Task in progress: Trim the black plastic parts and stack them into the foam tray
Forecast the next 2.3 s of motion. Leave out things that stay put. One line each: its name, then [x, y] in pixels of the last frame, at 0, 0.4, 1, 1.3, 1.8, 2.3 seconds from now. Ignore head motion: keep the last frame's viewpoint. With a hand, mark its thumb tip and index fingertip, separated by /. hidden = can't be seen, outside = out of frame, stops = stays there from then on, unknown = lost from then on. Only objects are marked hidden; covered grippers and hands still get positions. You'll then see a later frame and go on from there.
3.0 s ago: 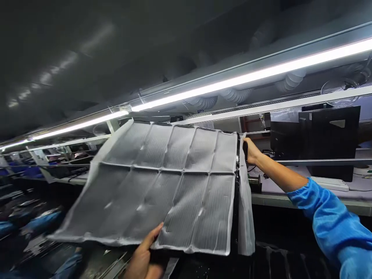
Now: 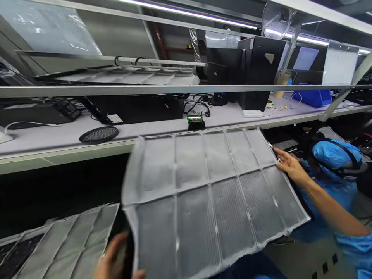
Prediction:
foam-lined compartment tray: [210, 194] [235, 188] [233, 186] [234, 186] [235, 181] [237, 184]

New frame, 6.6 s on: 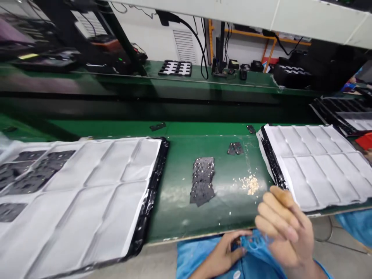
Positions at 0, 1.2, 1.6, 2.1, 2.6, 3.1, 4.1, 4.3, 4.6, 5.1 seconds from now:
large stack of black plastic parts: [202, 190] [202, 190] [202, 190] [202, 190] [202, 190] [201, 188] [201, 186] [200, 185] [196, 184] [191, 192]
left hand: [252, 255]/[254, 243] [261, 269]/[254, 272] outside outside [204, 210]/[201, 195] [197, 197]/[196, 182] [194, 196]/[198, 192] [193, 193]/[197, 185] [190, 192]/[195, 173] [187, 202]/[191, 177]
right hand: [284, 190]/[292, 206] [244, 275]/[230, 275] [253, 250]/[238, 219] [281, 193]/[272, 190] [214, 192]/[211, 180] [207, 193]/[200, 181] [208, 192]/[201, 172] [207, 191]/[197, 174] [204, 190]/[189, 176] [201, 200]/[184, 182]

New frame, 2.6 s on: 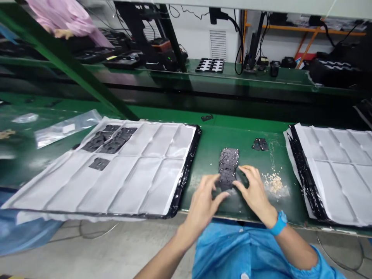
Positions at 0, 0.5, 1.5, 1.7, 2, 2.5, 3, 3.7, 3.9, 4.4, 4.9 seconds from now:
large stack of black plastic parts: [227, 178] [226, 175] [227, 173] [226, 172] [223, 170] [219, 176] [218, 183] [245, 189] [315, 193] outside outside
left hand: [229, 194]/[228, 180] [222, 182]/[223, 169] [220, 180]/[224, 178] [219, 177]/[223, 172] [216, 176]/[223, 160] [214, 184]/[220, 162] [212, 189]/[217, 168] [243, 191]/[246, 182] [312, 192]/[315, 185] outside outside
right hand: [239, 180]/[237, 169] [231, 181]/[227, 168] [232, 180]/[228, 160] [231, 179]/[224, 162] [229, 177]/[218, 161] [226, 185]/[214, 166] [222, 192]/[214, 174] [250, 196]/[248, 187] [311, 207]/[326, 195] outside outside

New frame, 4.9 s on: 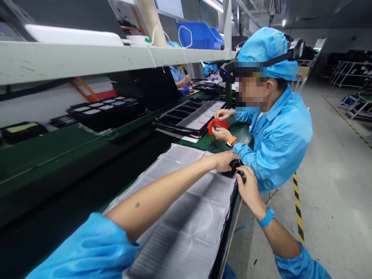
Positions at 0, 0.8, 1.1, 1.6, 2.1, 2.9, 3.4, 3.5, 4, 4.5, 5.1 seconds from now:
large stack of black plastic parts: [235, 167] [226, 167] [226, 166] [225, 165] [222, 166] [223, 165] [224, 166] [224, 165] [221, 165] stops
left hand: [234, 170]/[240, 161] [223, 163]/[221, 158] [222, 162]/[220, 156] [219, 161]/[217, 155] [216, 162]/[214, 157] [217, 172]/[221, 161] [218, 171]/[221, 160] [216, 170]/[219, 160] [210, 162]/[210, 156] stops
right hand: [239, 175]/[234, 170] [233, 171]/[227, 165] [233, 172]/[224, 162] [228, 173]/[224, 157] [227, 173]/[220, 156] [226, 173]/[223, 155] [229, 173]/[225, 155] [228, 173]/[224, 155] [235, 170]/[230, 156] [230, 176]/[227, 154] [230, 176]/[225, 153]

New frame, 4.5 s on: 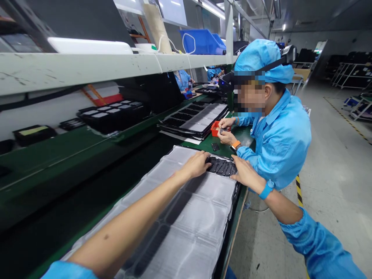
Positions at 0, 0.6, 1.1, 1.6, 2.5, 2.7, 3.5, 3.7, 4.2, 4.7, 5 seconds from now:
right hand: [232, 177]/[230, 156] [232, 177]/[227, 154] [237, 174]/[226, 152] [228, 166]/[218, 162] [223, 167]/[213, 167] [222, 166]/[212, 168] [225, 167]/[215, 166] [226, 166]/[217, 166] [227, 165]/[218, 164] [229, 166]/[217, 165] [227, 209]/[218, 210]

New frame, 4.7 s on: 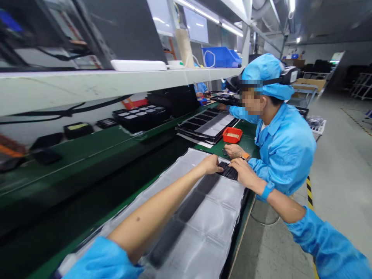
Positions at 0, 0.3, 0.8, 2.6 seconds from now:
left hand: [224, 166]/[222, 162] [180, 188]/[177, 183] unknown
right hand: [239, 171]/[227, 169] [235, 212]/[227, 211] unknown

